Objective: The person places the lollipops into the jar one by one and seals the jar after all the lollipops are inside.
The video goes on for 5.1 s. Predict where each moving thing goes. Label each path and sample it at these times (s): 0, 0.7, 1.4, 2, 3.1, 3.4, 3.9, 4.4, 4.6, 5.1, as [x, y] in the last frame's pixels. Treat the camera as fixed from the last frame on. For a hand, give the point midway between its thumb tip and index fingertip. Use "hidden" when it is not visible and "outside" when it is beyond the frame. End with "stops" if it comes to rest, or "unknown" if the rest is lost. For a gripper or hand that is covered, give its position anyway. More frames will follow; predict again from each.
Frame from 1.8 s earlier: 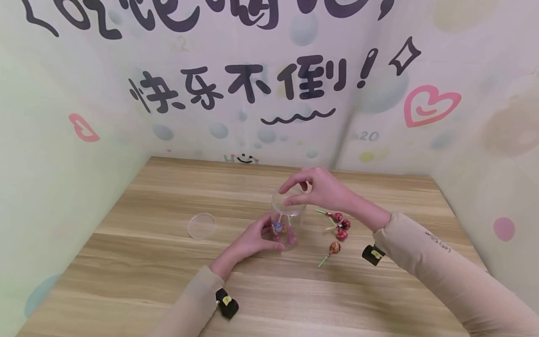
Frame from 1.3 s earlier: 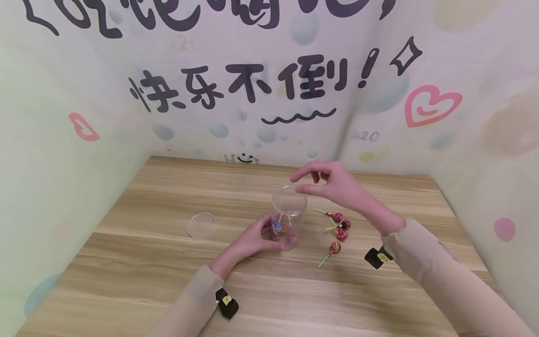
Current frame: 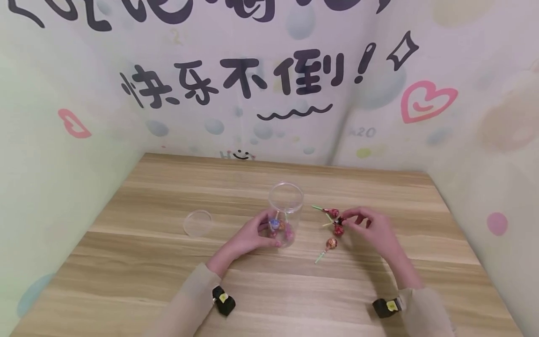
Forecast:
red lollipop with green stick: [338, 230] [337, 229] [338, 233] hidden [305, 176] [293, 181] [285, 195] [283, 199] [282, 199] [282, 233]
right hand: [342, 219] [334, 229] [333, 233] [334, 220] [303, 177] [291, 183] [284, 196] [283, 201] [283, 200] [279, 192]

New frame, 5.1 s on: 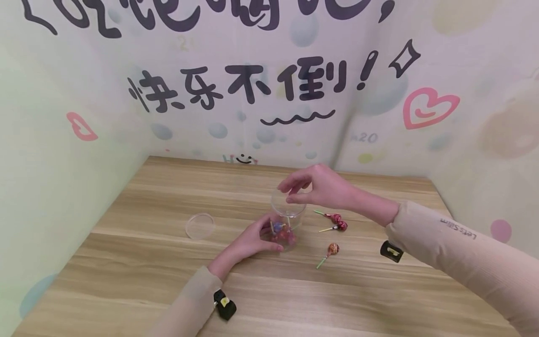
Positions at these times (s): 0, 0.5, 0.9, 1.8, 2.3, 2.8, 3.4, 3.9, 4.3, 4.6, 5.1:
right hand: [281, 196] [286, 191] [301, 179] [324, 191] [326, 203] [325, 211] [328, 218] [328, 216] stops

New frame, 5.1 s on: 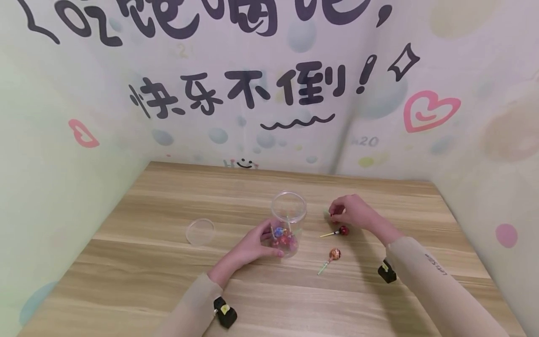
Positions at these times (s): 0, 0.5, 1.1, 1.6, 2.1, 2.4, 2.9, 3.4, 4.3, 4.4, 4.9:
red lollipop with green stick: [333, 213] [332, 208] [327, 192] [315, 183] [301, 186] [289, 198] [285, 210] [283, 211] [279, 244] stops
right hand: [331, 217] [331, 207] [328, 191] [316, 181] [304, 184] [292, 196] [287, 209] [286, 209] [285, 204] [287, 201] [305, 190]

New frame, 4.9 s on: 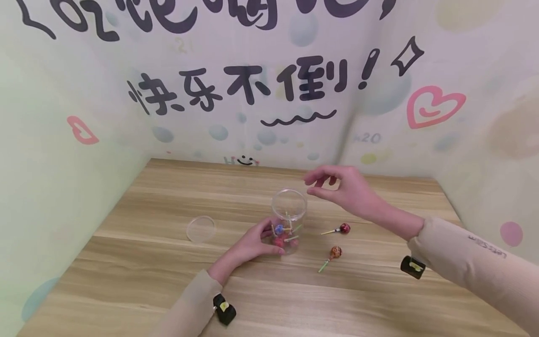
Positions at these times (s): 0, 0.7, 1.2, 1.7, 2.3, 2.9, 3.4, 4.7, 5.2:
dark red lollipop with yellow stick: [344, 228] [344, 228] [344, 228] [342, 227] [341, 226] [336, 219] [332, 194] [287, 199] [282, 206]
right hand: [305, 187] [328, 210] [335, 227] [336, 231] [336, 228] [338, 219] [333, 193] [289, 197] [284, 204]

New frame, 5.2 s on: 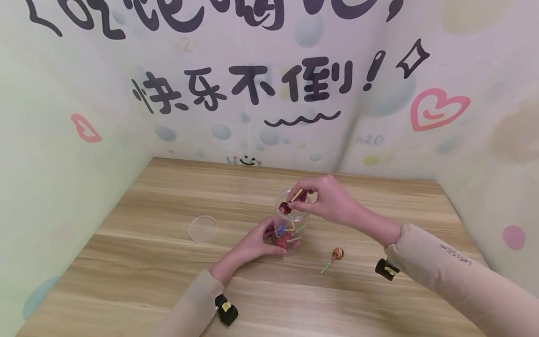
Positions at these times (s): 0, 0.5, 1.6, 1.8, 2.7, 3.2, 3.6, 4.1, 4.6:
dark red lollipop with yellow stick: [286, 207] [286, 208] [286, 233] stops
right hand: [288, 205] [287, 206] [288, 201] [292, 198] [321, 217] [328, 244] [330, 256] [332, 261] [332, 255]

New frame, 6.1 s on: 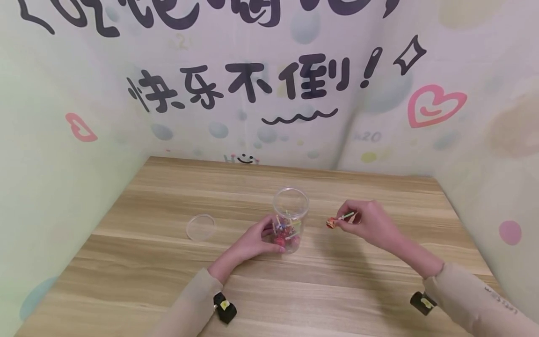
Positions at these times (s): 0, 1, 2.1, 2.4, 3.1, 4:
orange lollipop with green stick: [334, 222] [306, 190] [286, 202] [285, 203] [288, 230] [288, 230]
right hand: [336, 223] [310, 190] [287, 202] [286, 203] [285, 200] [296, 190]

